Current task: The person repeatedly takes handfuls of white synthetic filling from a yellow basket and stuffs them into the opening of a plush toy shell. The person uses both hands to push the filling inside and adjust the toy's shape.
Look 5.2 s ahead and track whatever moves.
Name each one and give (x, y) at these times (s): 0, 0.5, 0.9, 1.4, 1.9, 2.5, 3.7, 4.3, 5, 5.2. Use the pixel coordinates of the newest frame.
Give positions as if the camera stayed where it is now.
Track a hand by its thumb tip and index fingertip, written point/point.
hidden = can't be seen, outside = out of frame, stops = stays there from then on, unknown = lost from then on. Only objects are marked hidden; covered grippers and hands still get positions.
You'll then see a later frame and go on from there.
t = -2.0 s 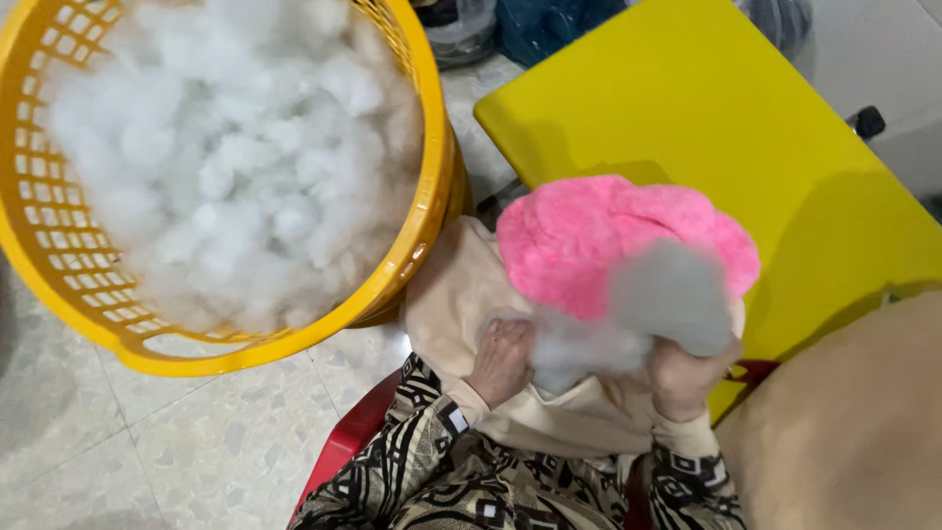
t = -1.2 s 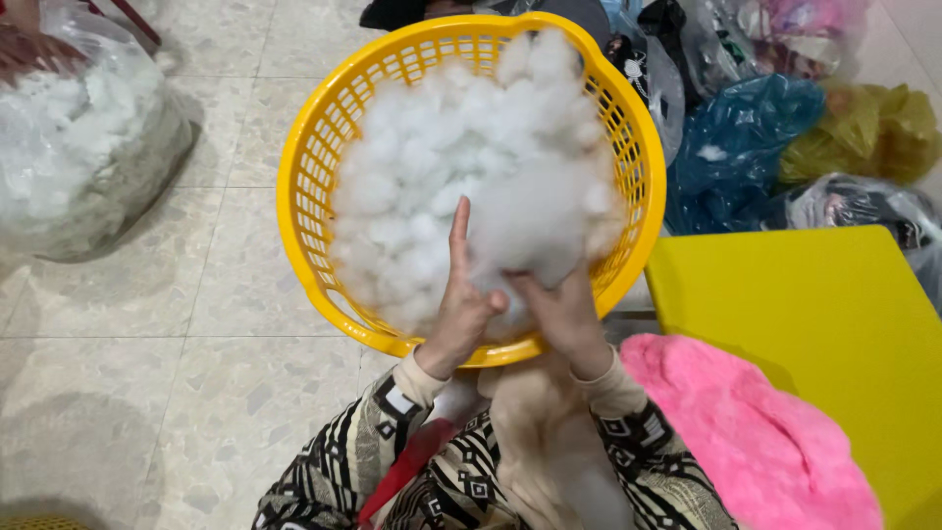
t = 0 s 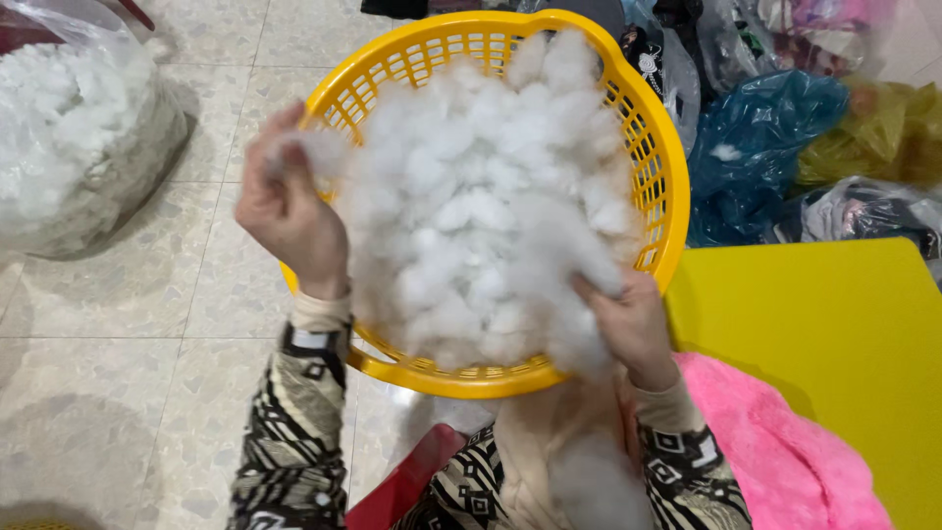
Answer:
handful of white filling: (562, 280) (594, 245) (536, 241) (525, 285) (447, 258) (489, 276) (484, 238) (495, 297) (623, 247) (634, 249)
left hand: (349, 153)/(353, 134) (516, 296)/(519, 226) (529, 301)/(490, 205) (509, 306)/(527, 284) (443, 275)/(408, 228) (499, 301)/(468, 239) (419, 269)/(426, 222) (473, 276)/(477, 270) (291, 182)/(289, 194) (384, 194)/(374, 188)
right hand: (574, 276)/(571, 265) (616, 240)/(629, 209) (577, 272)/(579, 225) (564, 243)/(573, 230) (540, 264)/(530, 225) (484, 303)/(488, 269) (495, 316)/(549, 201) (514, 292)/(502, 271) (645, 259)/(650, 232) (650, 268)/(658, 237)

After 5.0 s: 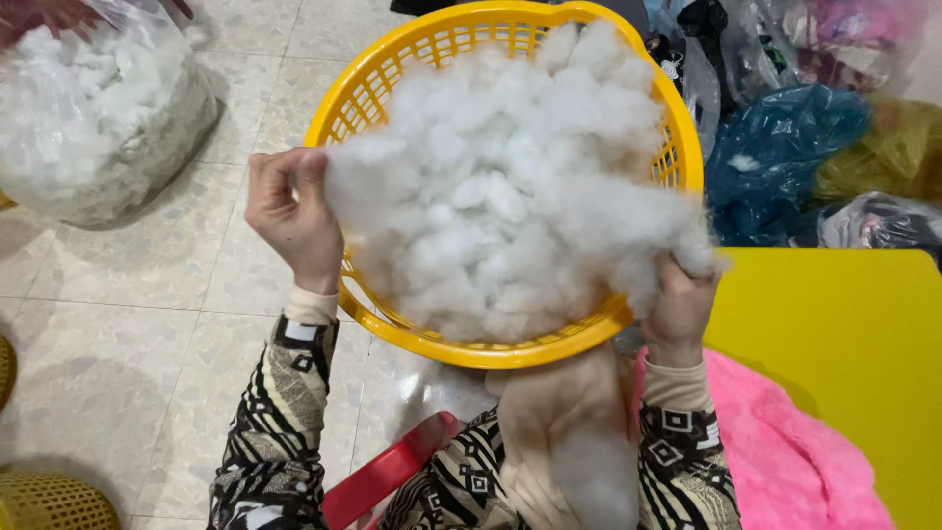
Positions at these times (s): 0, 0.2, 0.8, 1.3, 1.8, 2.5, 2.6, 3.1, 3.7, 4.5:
handful of white filling: (636, 236) (647, 237) (637, 244) (549, 270) (507, 270) (416, 213) (422, 223) (453, 248) (494, 259) (588, 232)
left hand: (318, 150)/(315, 163) (405, 171)/(396, 164) (491, 248)/(506, 190) (521, 317)/(521, 166) (455, 282)/(483, 248) (427, 233)/(414, 202) (424, 232)/(409, 202) (422, 243)/(446, 217) (423, 207)/(440, 181) (487, 176)/(467, 131)
right hand: (657, 248)/(664, 221) (662, 256)/(671, 227) (655, 261)/(659, 240) (590, 272)/(571, 262) (660, 140)/(635, 131) (517, 234)/(526, 193) (527, 214)/(535, 167) (501, 255)/(525, 165) (547, 287)/(533, 261) (583, 261)/(622, 220)

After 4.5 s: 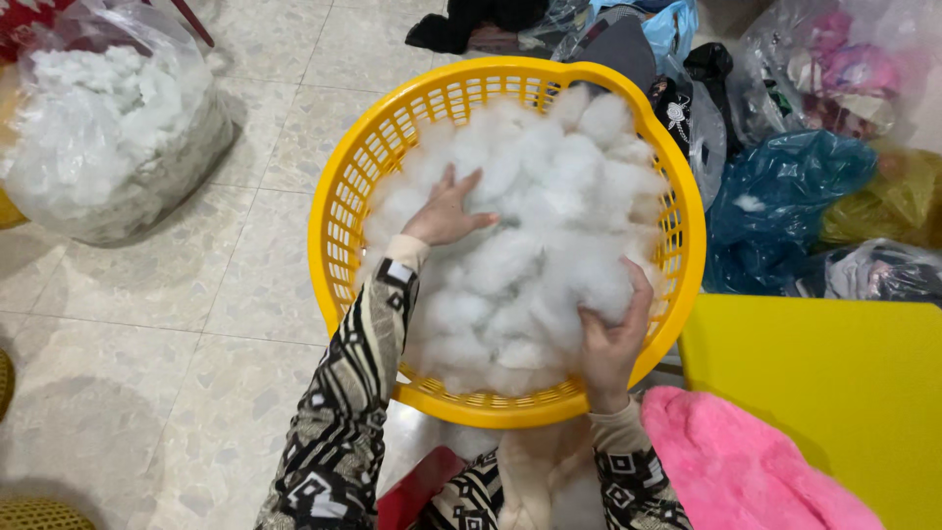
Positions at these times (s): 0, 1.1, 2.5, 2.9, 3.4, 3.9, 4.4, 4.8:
handful of white filling: (589, 280) (592, 301) (466, 265) (573, 249) hidden hidden hidden hidden
handful of white filling: (581, 503) (581, 503) (581, 503) (581, 503) (581, 503) (581, 503) (581, 503) outside
left hand: (490, 218)/(471, 174) (388, 205)/(365, 153) (442, 293)/(433, 269) (346, 210)/(348, 194) (494, 281)/(494, 236) (474, 231)/(475, 176) outside (614, 506)/(655, 506)
right hand: (584, 308)/(622, 269) (614, 308)/(620, 286) (551, 260)/(565, 198) (634, 257)/(615, 224) (516, 270)/(544, 239) (619, 281)/(641, 186) outside outside

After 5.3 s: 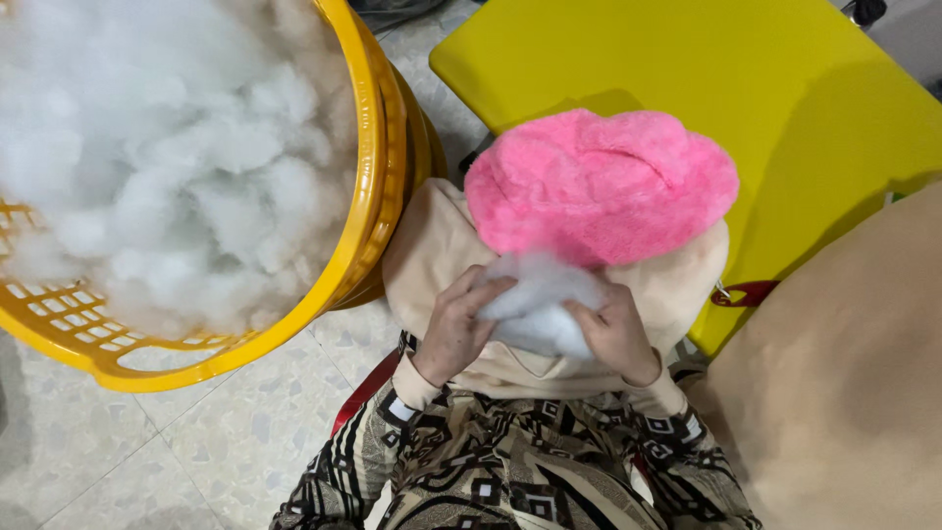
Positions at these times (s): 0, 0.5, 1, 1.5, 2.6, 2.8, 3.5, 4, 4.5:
handful of white filling: (539, 299) (399, 302) (96, 437) (79, 419) (62, 357) (87, 364) (202, 173) (139, 229) (56, 363)
left hand: (496, 307)/(514, 276) (386, 276)/(385, 244) (235, 343)/(197, 288) (80, 380)/(57, 347) outside/(22, 300) outside (293, 217)/(243, 156) (112, 293)/outside (189, 305)/(183, 275)
right hand: (559, 303)/(556, 273) (470, 340)/(489, 220) (249, 281)/(220, 286) (139, 115)/(49, 29) (152, 342)/(92, 294) (221, 304)/(164, 305) (333, 145)/(309, 123) (258, 214)/(249, 167) (167, 235)/(164, 228)

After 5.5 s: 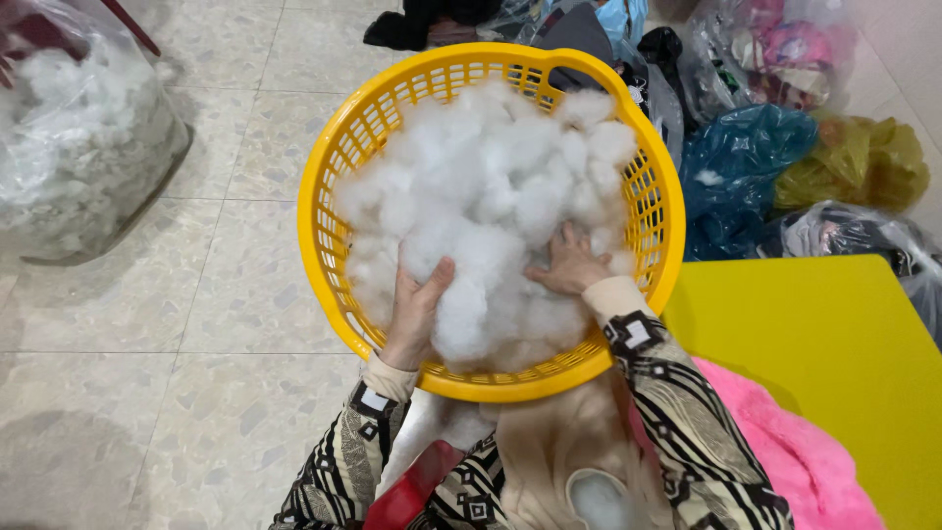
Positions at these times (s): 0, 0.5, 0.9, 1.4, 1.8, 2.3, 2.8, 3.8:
handful of white filling: (464, 287) (497, 268) (524, 330) (621, 292) (576, 291) (523, 299) (470, 312) (481, 285)
left hand: (450, 258)/(432, 222) (480, 279)/(434, 222) (492, 277)/(502, 254) (499, 313)/(495, 248) (496, 299)/(479, 219) (534, 306)/(534, 280) (470, 326)/(476, 300) (468, 281)/(423, 253)
right hand: (526, 275)/(548, 231) (500, 303)/(541, 206) (519, 317)/(515, 294) (630, 290)/(627, 269) (588, 287)/(612, 244) (561, 287)/(560, 272) (682, 228)/(669, 228) (532, 289)/(551, 203)

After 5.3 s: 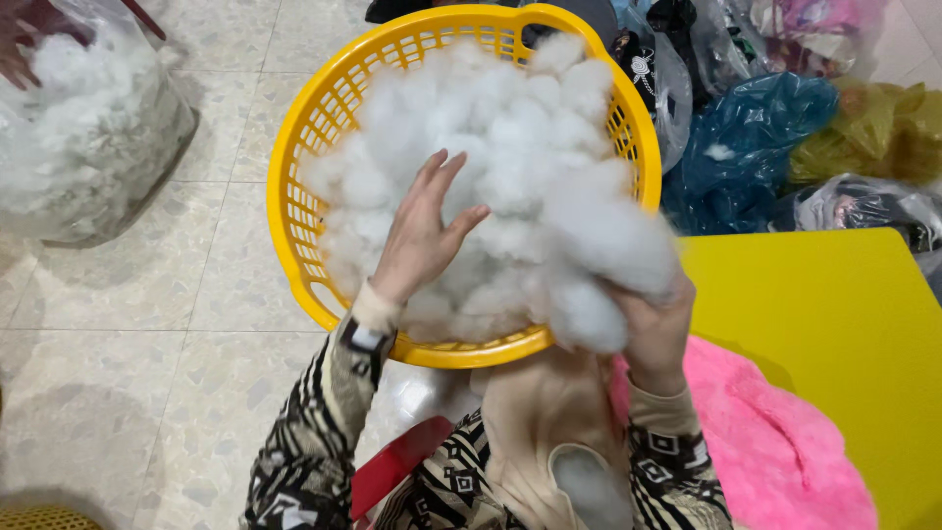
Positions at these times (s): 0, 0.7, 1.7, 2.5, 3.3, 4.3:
handful of white filling: (606, 262) (484, 292) (402, 281) (590, 258) (645, 262) (657, 239)
left hand: (481, 226)/(460, 165) (491, 302)/(469, 244) (375, 279)/(366, 250) (433, 251)/(441, 225) (530, 247)/(513, 156) (571, 310)/(566, 294)
right hand: (601, 280)/(616, 242) (497, 279)/(510, 238) (515, 217)/(546, 150) (586, 296)/(595, 252) (643, 291)/(655, 252) (658, 270)/(658, 237)

